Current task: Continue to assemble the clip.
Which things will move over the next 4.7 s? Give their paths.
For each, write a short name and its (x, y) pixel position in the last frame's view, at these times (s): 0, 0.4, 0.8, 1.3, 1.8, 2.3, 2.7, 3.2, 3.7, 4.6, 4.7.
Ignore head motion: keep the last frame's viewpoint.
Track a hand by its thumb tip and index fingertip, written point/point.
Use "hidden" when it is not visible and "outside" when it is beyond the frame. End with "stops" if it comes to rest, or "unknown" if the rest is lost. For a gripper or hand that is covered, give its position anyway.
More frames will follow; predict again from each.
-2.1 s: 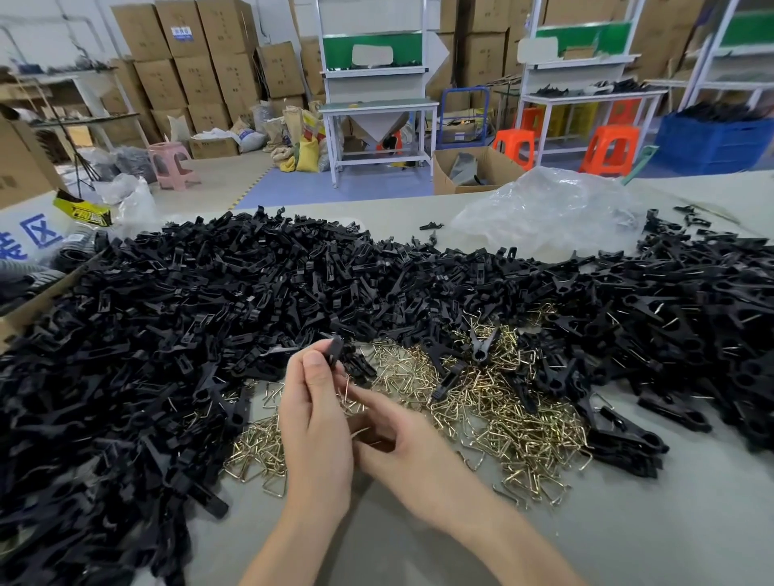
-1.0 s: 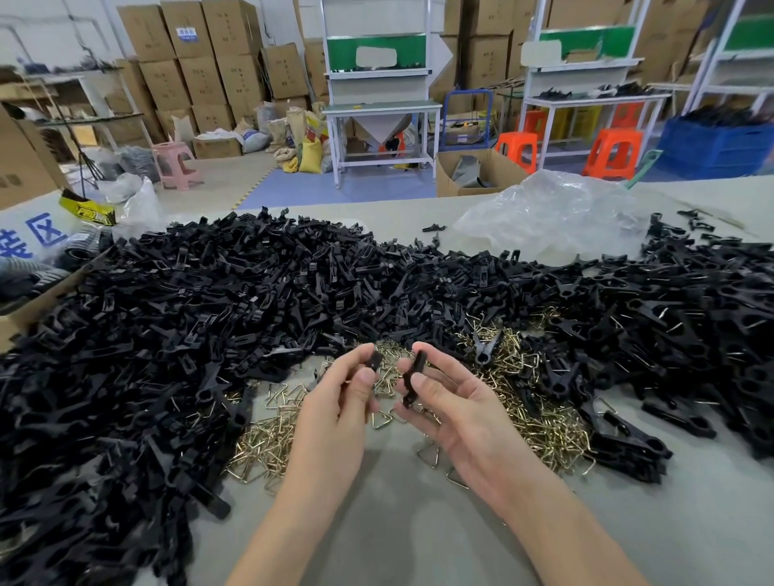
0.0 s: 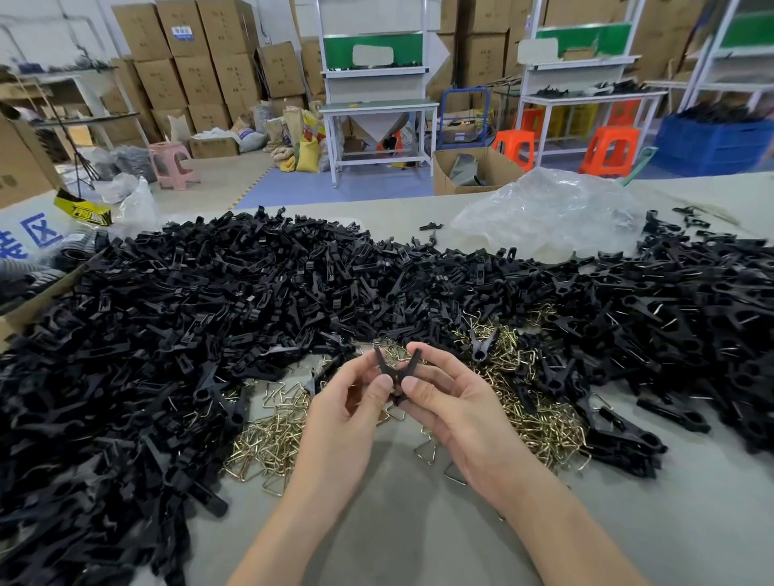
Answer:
black plastic clip half: (408, 369) (409, 372) (409, 366) (426, 365) (424, 363) (398, 382) (394, 384) (400, 387) (388, 387) (402, 383) (401, 386)
black plastic clip half: (386, 367) (392, 371) (408, 373) (419, 370) (415, 368) (392, 391) (388, 394) (394, 396) (387, 395) (401, 400) (399, 403)
left hand: (385, 379)/(394, 352) (388, 382)/(390, 370) (386, 386)/(399, 366) (375, 403)/(369, 396) (372, 399)/(365, 404) (362, 364)/(372, 388) (362, 366)/(368, 388) (387, 377)/(396, 386) (373, 371)/(409, 364) (388, 394)/(409, 371) (390, 395)/(410, 375)
right hand: (407, 386)/(403, 348) (402, 387)/(406, 352) (395, 381)/(382, 367) (422, 380)/(414, 349) (415, 377)/(416, 359) (398, 393)/(395, 363) (392, 399)/(388, 371) (402, 400)/(389, 370) (409, 390)/(399, 372) (428, 377)/(407, 363) (428, 381)/(407, 365)

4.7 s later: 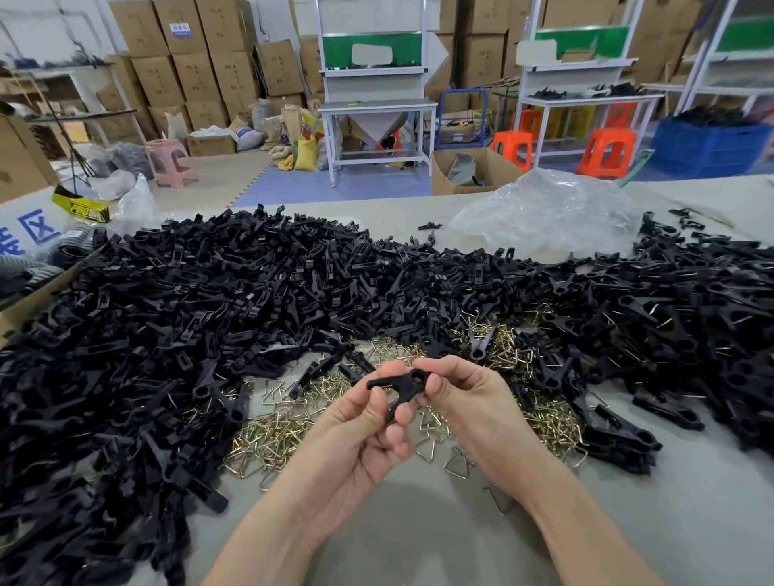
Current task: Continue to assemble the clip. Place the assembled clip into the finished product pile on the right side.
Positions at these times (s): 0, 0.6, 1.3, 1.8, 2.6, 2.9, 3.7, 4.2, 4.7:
black plastic clip half: hidden hidden hidden hidden (410, 385) (422, 389) (398, 339) (395, 338) (380, 358)
black plastic clip half: hidden hidden hidden hidden (346, 374) (348, 374) (363, 364) stops
left hand: (389, 392)/(410, 372) (395, 386)/(404, 365) (355, 381)/(364, 373) (335, 394)/(342, 384) (354, 375)/(360, 354) (357, 374)/(361, 352) (355, 353)/(370, 362) (362, 362)/(365, 335) (360, 363)/(355, 324)
right hand: (427, 378)/(407, 362) (418, 377)/(406, 363) (555, 258)/(543, 254) (421, 391)/(415, 374) (391, 387)/(392, 383) (405, 382)/(409, 382) (398, 362)/(402, 354) (391, 366)/(399, 351) (382, 380)/(383, 364)

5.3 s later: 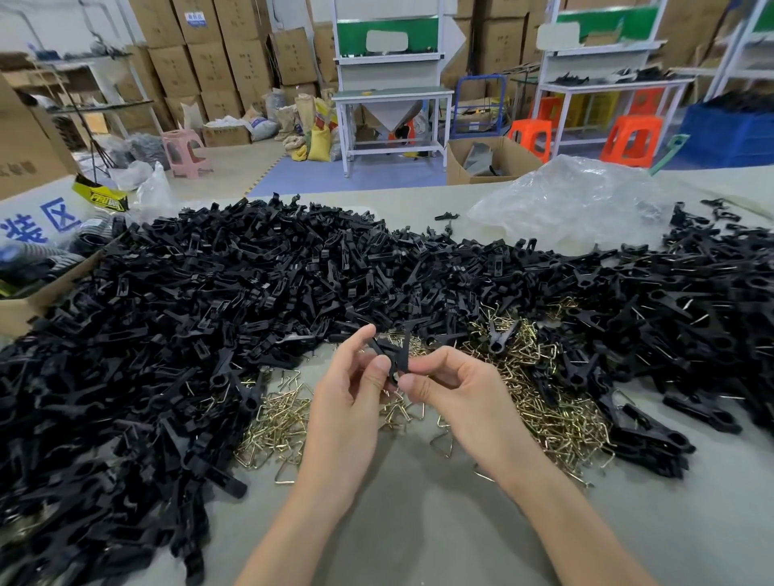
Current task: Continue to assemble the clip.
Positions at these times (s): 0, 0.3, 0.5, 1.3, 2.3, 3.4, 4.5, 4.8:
black plastic clip half: (403, 355) (403, 351) (403, 351) (403, 350) (397, 355) (410, 360) (396, 376) (392, 386)
black plastic clip half: (383, 352) (386, 352) (386, 351) (386, 349) (389, 350) (400, 351) (385, 369) (383, 380)
brass wire spring: hidden hidden hidden hidden hidden (364, 352) (382, 375) hidden
left hand: (380, 358)/(381, 324) (378, 354)/(380, 323) (377, 352)/(380, 320) (380, 351)/(379, 318) (396, 356)/(400, 347) (352, 353)/(353, 357) (401, 379)/(385, 391) (384, 368)/(410, 374)
right hand: (398, 382)/(403, 369) (397, 375)/(402, 366) (396, 374)/(400, 366) (398, 372)/(400, 363) (395, 378)/(401, 342) (416, 379)/(413, 351) (410, 390)/(396, 361) (401, 396)/(384, 361)

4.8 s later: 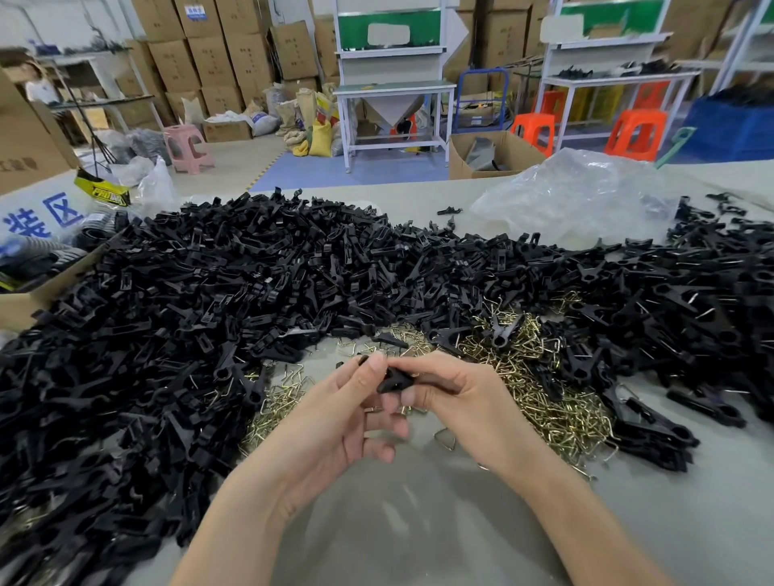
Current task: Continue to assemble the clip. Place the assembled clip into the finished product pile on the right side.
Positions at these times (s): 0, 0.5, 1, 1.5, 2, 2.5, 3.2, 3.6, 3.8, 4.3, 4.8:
black plastic clip half: (394, 379) (392, 369) (391, 377) (380, 372) (394, 370) (419, 362) hidden hidden hidden hidden hidden
black plastic clip half: (386, 373) (394, 384) (388, 387) (395, 384) (408, 390) (417, 376) hidden hidden hidden hidden hidden
left hand: (387, 361)/(412, 368) (422, 367)/(434, 365) (428, 371)/(437, 376) (414, 352)/(421, 378) (416, 369)/(427, 396) (415, 360)/(432, 365) (311, 424)/(278, 397) (258, 411)/(216, 386) (244, 386)/(223, 380) (242, 335)/(261, 343) (232, 343)/(229, 329)
right hand: (403, 389)/(387, 354) (383, 408)/(379, 395) (418, 395)/(387, 366) (389, 400)/(388, 329) (399, 422)/(367, 351) (401, 389)/(393, 363) (421, 347)/(416, 313) (396, 399)/(375, 363) (401, 396)/(378, 362) (420, 381)/(400, 361) (435, 355)/(419, 341)

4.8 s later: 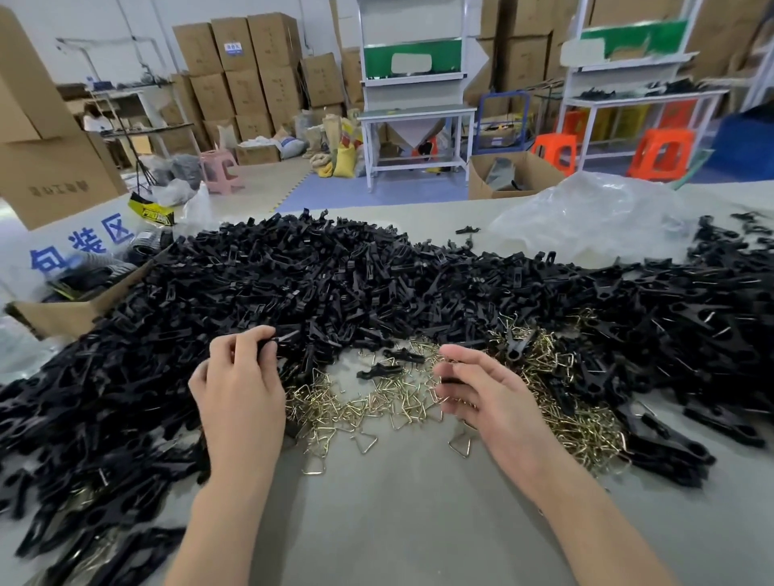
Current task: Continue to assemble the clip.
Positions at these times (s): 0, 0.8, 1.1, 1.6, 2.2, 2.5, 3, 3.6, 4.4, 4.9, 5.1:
black plastic clip half: (451, 381) (437, 373) (448, 370) (446, 364) (455, 367) (453, 366) (451, 367) (455, 366) (472, 360) stops
black plastic clip half: (266, 342) (402, 374) (410, 379) hidden hidden hidden hidden hidden hidden hidden hidden
black plastic clip half: hidden hidden hidden hidden (420, 353) (423, 353) (426, 352) (440, 357) (470, 350) stops
left hand: (266, 351)/(264, 337) (410, 372)/(423, 361) (417, 377)/(434, 366) (329, 355)/(321, 326) (412, 373)/(417, 366) (418, 369)/(417, 362) (424, 371)/(423, 365) (433, 379)/(434, 371) (422, 398)/(408, 370) (408, 392)/(408, 394) (399, 385)/(409, 384)
right hand: (452, 367)/(437, 352) (420, 382)/(403, 371) (429, 371)/(412, 362) (453, 353)/(434, 364) (443, 367)/(427, 349) (441, 375)/(434, 355) (445, 368)/(431, 349) (449, 371)/(436, 353) (456, 364)/(450, 357) (449, 369)/(450, 356) (445, 371)/(449, 355)

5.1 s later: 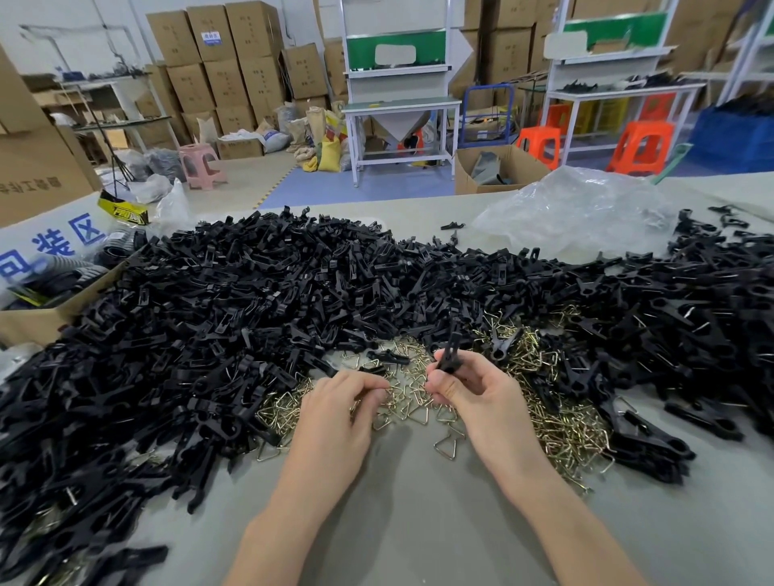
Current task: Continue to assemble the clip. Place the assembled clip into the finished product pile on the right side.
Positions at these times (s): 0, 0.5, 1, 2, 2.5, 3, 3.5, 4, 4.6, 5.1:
black plastic clip half: (450, 361) (426, 372) (411, 387) (409, 391) (399, 421) (388, 398) (383, 394) (419, 382) hidden hidden
black plastic clip half: (449, 354) (423, 365) (407, 378) (400, 383) (395, 414) (393, 408) (397, 410) (425, 402) hidden hidden
brass wire spring: (389, 391) (374, 364) (389, 381) (393, 386) hidden hidden hidden (421, 391) hidden hidden
left hand: (381, 389)/(391, 387) (369, 367)/(376, 372) (383, 379)/(386, 387) (402, 388)/(399, 398) (418, 394)/(427, 413) (416, 395)/(419, 420) (411, 393)/(404, 420) (419, 393)/(439, 388) (388, 389)/(395, 377) (367, 377)/(364, 369)
right hand: (428, 374)/(431, 357) (412, 394)/(416, 364) (402, 407)/(405, 373) (411, 408)/(399, 376) (391, 427)/(378, 429) (394, 425)/(376, 371) (392, 428)/(380, 372) (403, 417)/(403, 378) (449, 358)/(436, 330) (431, 388)/(419, 374)

